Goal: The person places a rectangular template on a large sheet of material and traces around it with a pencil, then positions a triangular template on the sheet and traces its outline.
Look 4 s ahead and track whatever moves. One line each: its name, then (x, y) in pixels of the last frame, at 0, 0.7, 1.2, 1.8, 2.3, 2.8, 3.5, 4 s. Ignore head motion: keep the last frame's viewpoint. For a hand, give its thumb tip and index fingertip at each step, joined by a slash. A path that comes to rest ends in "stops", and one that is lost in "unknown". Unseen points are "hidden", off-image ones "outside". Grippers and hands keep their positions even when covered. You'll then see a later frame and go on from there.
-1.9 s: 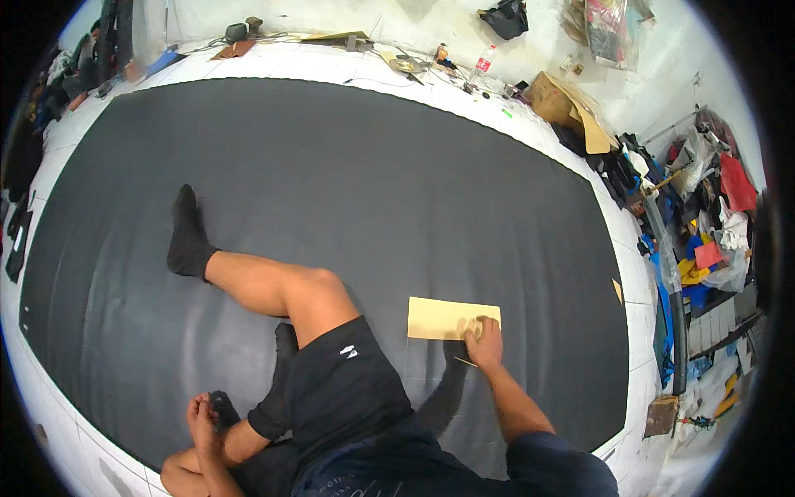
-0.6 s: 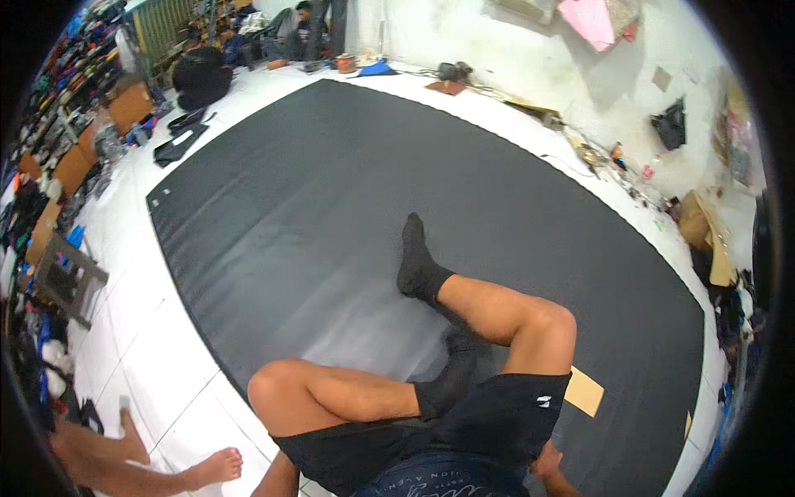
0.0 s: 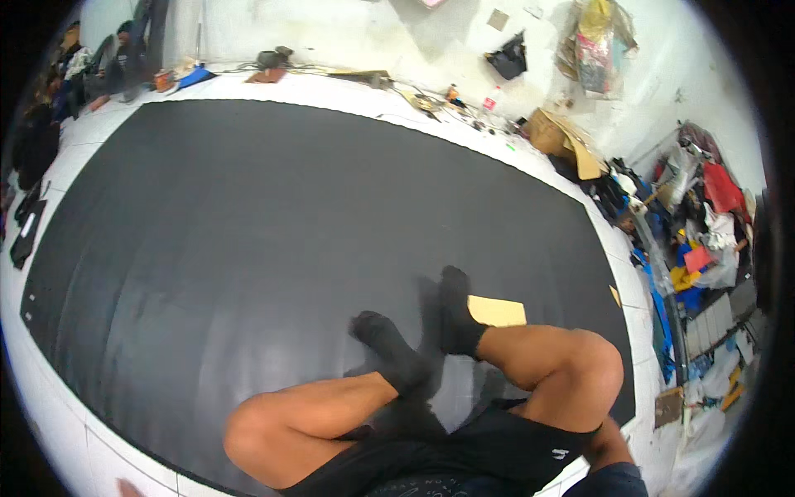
thin yellow pencil: hidden (529, 271) (562, 303) (491, 275) (487, 305) (489, 308) (520, 301) (505, 334)
left hand: (288, 411)/(273, 406) (293, 420)/(269, 412) (303, 467)/(268, 456) (314, 488)/(290, 474) outside outside outside (479, 350)/(476, 328)
right hand: (543, 365)/(547, 350) (541, 280)/(534, 272) (567, 312)/(566, 306) (492, 278)/(489, 276) (491, 306)/(486, 305) (492, 310)/(488, 309) (521, 306)/(519, 302) (502, 336)/(503, 322)

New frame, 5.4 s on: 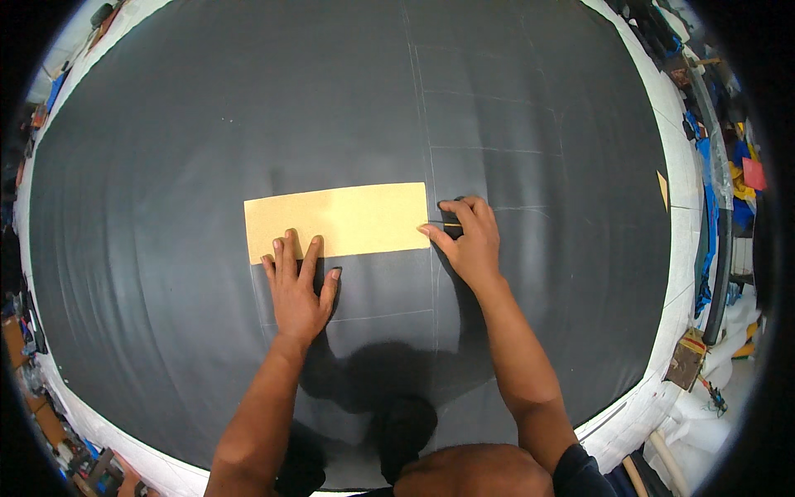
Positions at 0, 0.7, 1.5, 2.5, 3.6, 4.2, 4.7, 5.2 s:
thin yellow pencil: (455, 225) (457, 226) (469, 222) hidden hidden (265, 184) (338, 190) (454, 189)
left hand: (331, 273)/(316, 240) (339, 273)/(321, 239) (351, 269)/(331, 234) (371, 243)/(334, 206) (358, 245)/(332, 219) (364, 247)/(331, 221) (360, 248)/(322, 214) (349, 252)/(313, 216)
right hand: (424, 231)/(445, 207) (428, 232)/(448, 209) (442, 228)/(457, 207) (460, 152)/(448, 153) (261, 244)/(265, 237) (262, 188)/(265, 181) (327, 194)/(325, 186) (443, 188)/(443, 188)

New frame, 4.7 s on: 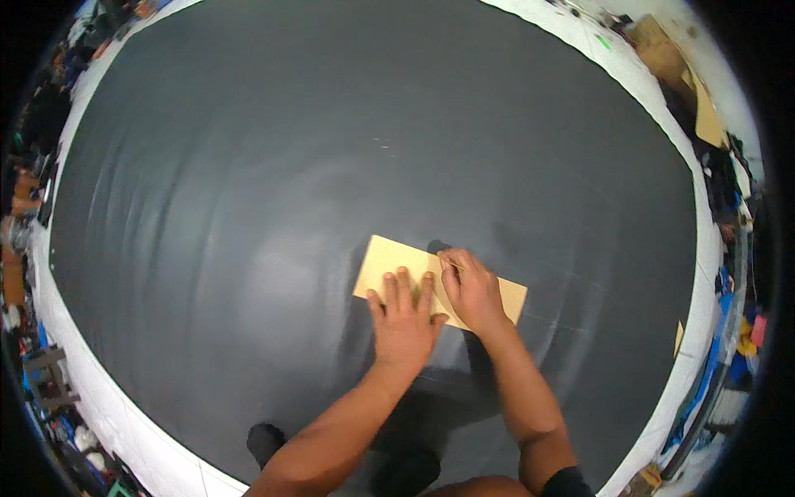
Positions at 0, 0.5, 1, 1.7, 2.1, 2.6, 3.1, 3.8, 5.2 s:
rectangular yellow cardboard template: (437, 286) (437, 289) (437, 284) (447, 227) (457, 227) stops
thin yellow pencil: (455, 265) (535, 297) (561, 308) (553, 323) (549, 268) (551, 269) (553, 273) (559, 277) (379, 208)
left hand: (443, 317)/(424, 275) (431, 316)/(416, 273) (429, 310)/(408, 268) (463, 267)/(455, 227) (482, 260)/(464, 223) (483, 267)/(464, 228) (458, 258)/(442, 224) (458, 261)/(441, 229) (459, 273)/(440, 233)
right hand: (444, 264)/(444, 255) (528, 293)/(526, 293) (556, 302)/(551, 297) (534, 314)/(541, 319) (518, 270)/(539, 265) (516, 273)/(540, 264) (517, 273)/(541, 265) (523, 277)/(547, 278) (378, 211)/(377, 211)

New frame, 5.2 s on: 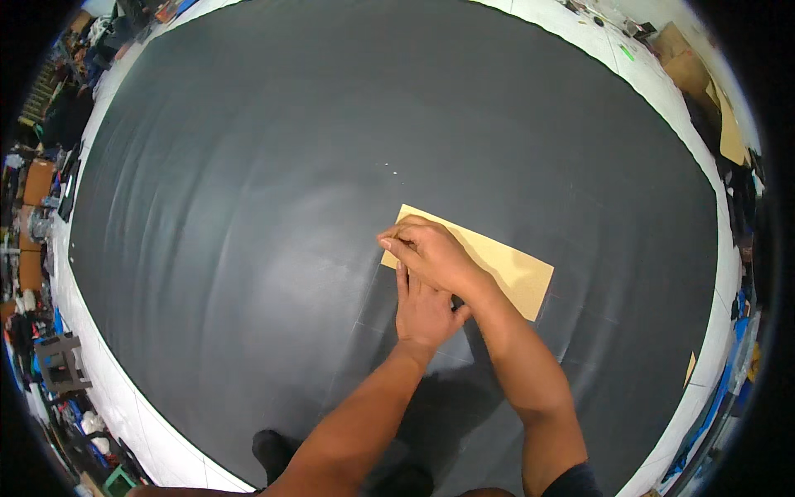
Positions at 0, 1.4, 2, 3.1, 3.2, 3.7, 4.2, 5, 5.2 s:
rectangular yellow cardboard template: (472, 260) (471, 261) (468, 262) (475, 319) (472, 327) (476, 331) (473, 340) (483, 340) (478, 334)
thin yellow pencil: (388, 237) (412, 198) (555, 270) (505, 338) (508, 350) (511, 348) (508, 310) (496, 304) (422, 386)
left hand: (469, 303)/(452, 261) (470, 299)/(453, 263) (470, 296)/(449, 260) (434, 370)/(439, 344) (389, 398)/(396, 376) (175, 344)/(174, 321) (324, 207)/(331, 175) (328, 191)/(340, 159) (332, 189)/(347, 162)
right hand: (385, 241)/(386, 239) (412, 199)/(415, 195) (546, 268)/(548, 264) (498, 344)/(502, 330) (496, 357)/(501, 343) (498, 358)/(507, 342) (481, 333)/(495, 319) (454, 315)/(486, 303) (401, 390)/(430, 379)

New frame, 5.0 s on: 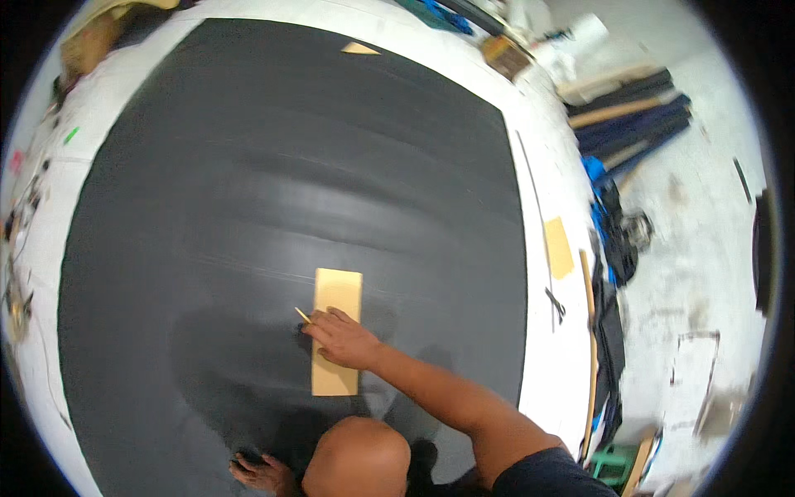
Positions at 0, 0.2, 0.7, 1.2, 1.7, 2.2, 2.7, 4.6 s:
rectangular yellow cardboard template: (337, 332) (333, 336) (333, 336) (333, 336) (333, 336) (333, 336) (333, 336) (305, 356)
thin yellow pencil: (306, 318) (383, 355) (513, 366) (488, 371) (461, 375) (436, 383) (406, 387) (341, 365)
left hand: (261, 450)/(234, 449) (256, 445)/(231, 441) (220, 440)/(197, 440) (215, 435)/(203, 421) (226, 430)/(209, 404) (236, 408)/(217, 398) (243, 418)/(225, 400) (242, 390)/(225, 365)
right hand: (323, 351)/(307, 329) (390, 369)/(377, 351) (507, 362)/(515, 357) (480, 370)/(483, 368) (450, 376)/(455, 375) (425, 388)/(431, 383) (392, 395)/(399, 388) (326, 380)/(328, 357)

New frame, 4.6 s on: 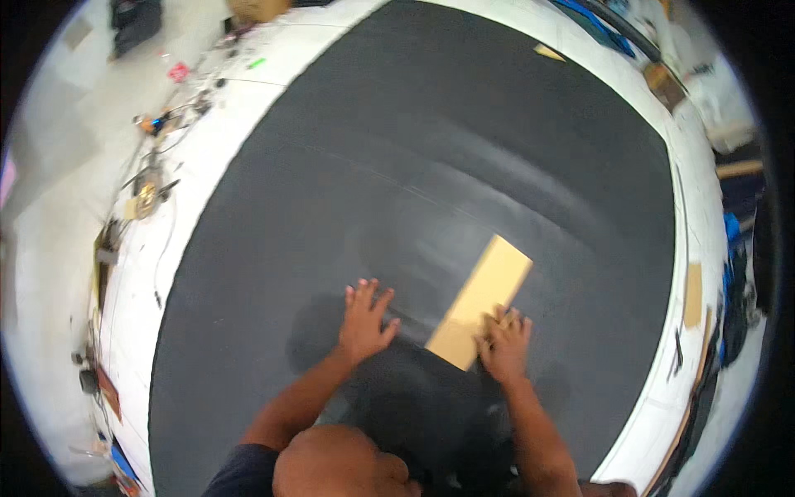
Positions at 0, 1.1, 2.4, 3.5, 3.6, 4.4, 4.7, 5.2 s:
rectangular yellow cardboard template: (479, 302) (424, 268) (423, 265) (423, 271) (423, 270) (426, 264) stops
thin yellow pencil: (499, 328) (464, 260) (466, 254) (465, 260) (465, 259) (481, 241) (449, 272) (389, 323)
right hand: (479, 339)/(490, 316) (444, 271)/(452, 251) (448, 261)/(455, 243) (447, 267)/(455, 247) (447, 267)/(455, 247) (460, 252)/(466, 238) (418, 322)/(414, 317) (385, 325)/(380, 317)

